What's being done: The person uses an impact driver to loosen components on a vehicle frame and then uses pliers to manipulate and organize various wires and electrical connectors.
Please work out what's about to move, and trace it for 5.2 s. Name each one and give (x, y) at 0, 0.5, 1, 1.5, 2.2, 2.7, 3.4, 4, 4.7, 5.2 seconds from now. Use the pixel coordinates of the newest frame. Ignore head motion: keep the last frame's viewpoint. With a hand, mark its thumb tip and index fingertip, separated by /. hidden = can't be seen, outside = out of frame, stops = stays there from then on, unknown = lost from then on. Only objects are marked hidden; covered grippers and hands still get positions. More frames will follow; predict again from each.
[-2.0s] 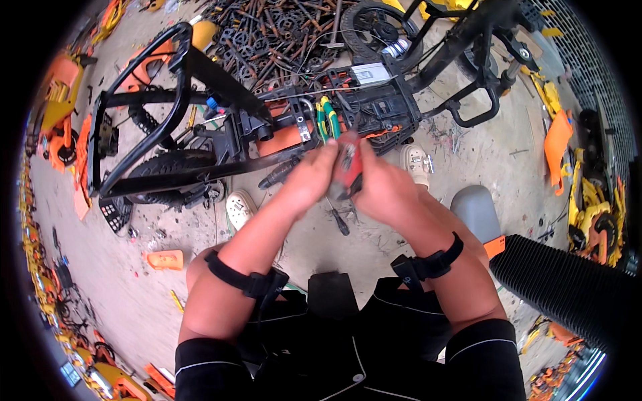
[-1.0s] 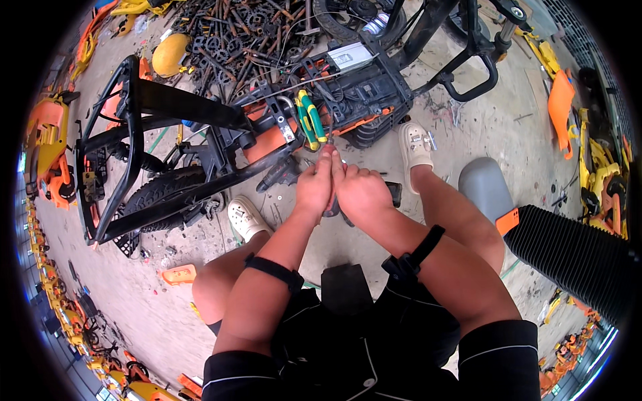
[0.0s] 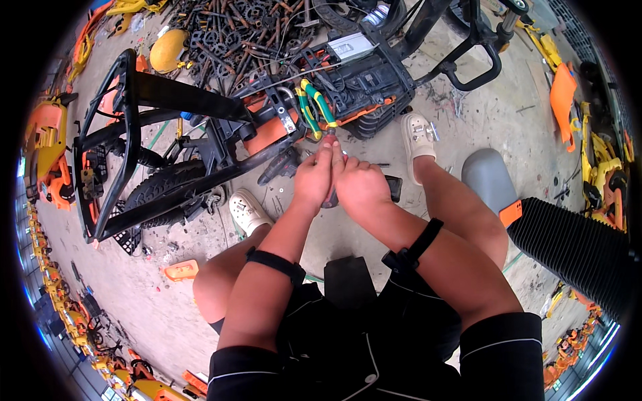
red and black impact driver: (332, 174) (331, 173) (330, 172) (319, 186) (425, 87) (417, 85) (469, 167) (423, 194) (440, 183) (435, 181)
green and yellow handled pliers: (313, 105) (313, 105) (313, 105) (313, 105) (308, 102) (293, 118) (236, 149) (257, 155) (255, 147) (246, 156)
left hand: (326, 142)/(331, 159) (324, 139)/(331, 155) (324, 139)/(330, 156) (308, 150)/(322, 166) (333, 123)/(312, 128) (303, 125)/(306, 128) (271, 184)/(257, 153) (271, 209)/(261, 160) (264, 207)/(261, 146) (259, 210)/(258, 153)
right hand: (350, 173)/(342, 146) (348, 169)/(340, 143) (347, 168)/(340, 142) (343, 189)/(331, 153) (407, 87)/(395, 90) (404, 94)/(383, 91) (475, 235)/(398, 110) (420, 251)/(374, 161) (434, 231)/(393, 157) (428, 228)/(387, 165)

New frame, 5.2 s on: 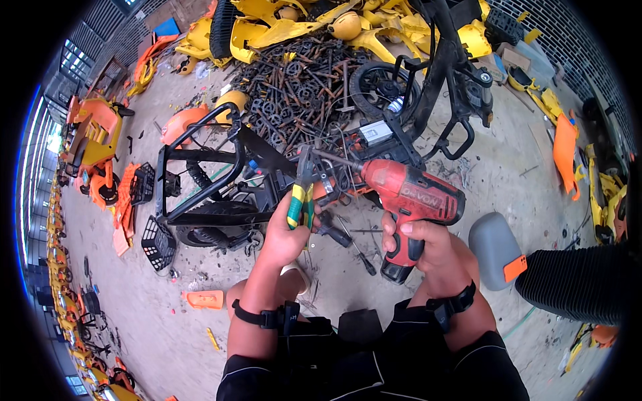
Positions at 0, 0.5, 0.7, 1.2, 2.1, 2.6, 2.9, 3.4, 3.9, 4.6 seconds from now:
red and black impact driver: (411, 204) (409, 210) (405, 213) stops
left hand: (305, 231)/(310, 194) (306, 234)/(313, 188) (306, 236)/(313, 186) (307, 237)/(310, 191) (308, 237)/(314, 198) (310, 236)/(315, 199) (312, 235)/(317, 201) (313, 233)/(316, 200) (311, 235)/(317, 202) (310, 236)/(316, 207)
right hand: (407, 228)/(386, 199) (404, 237)/(384, 199) (397, 241)/(380, 203) (396, 242)/(380, 209) (391, 243)/(378, 215) (392, 239)/(379, 213) (391, 240)/(379, 213) (393, 242)/(379, 212) stops

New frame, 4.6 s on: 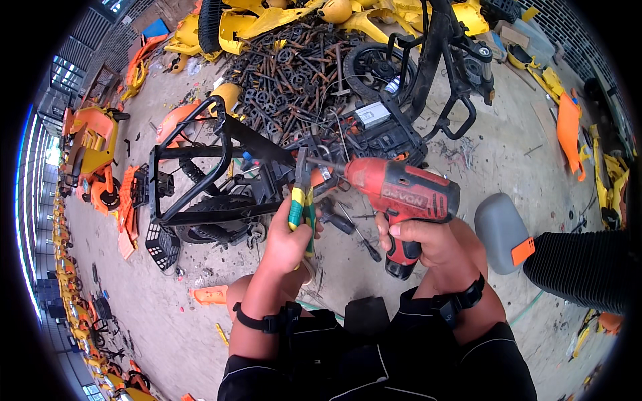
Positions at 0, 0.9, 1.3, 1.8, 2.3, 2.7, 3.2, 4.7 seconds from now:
red and black impact driver: (404, 200) (404, 200) (408, 199) (407, 197) (405, 197) (404, 196) (402, 196) (388, 201)
green and yellow handled pliers: (301, 196) (302, 196) (302, 195) (296, 192) (305, 201) (303, 201) (299, 200) (314, 206)
left hand: (306, 228)/(311, 196) (304, 229)/(312, 198) (304, 227)/(313, 197) (300, 222)/(306, 192) (303, 238)/(312, 185) (301, 238)/(308, 181) (304, 231)/(306, 189) (317, 237)/(326, 207)
right hand: (396, 232)/(379, 202) (397, 230)/(380, 199) (401, 231)/(382, 201) (403, 226)/(381, 195) (405, 227)/(378, 189) (403, 229)/(376, 187) (397, 229)/(380, 194) (380, 228)/(366, 202)

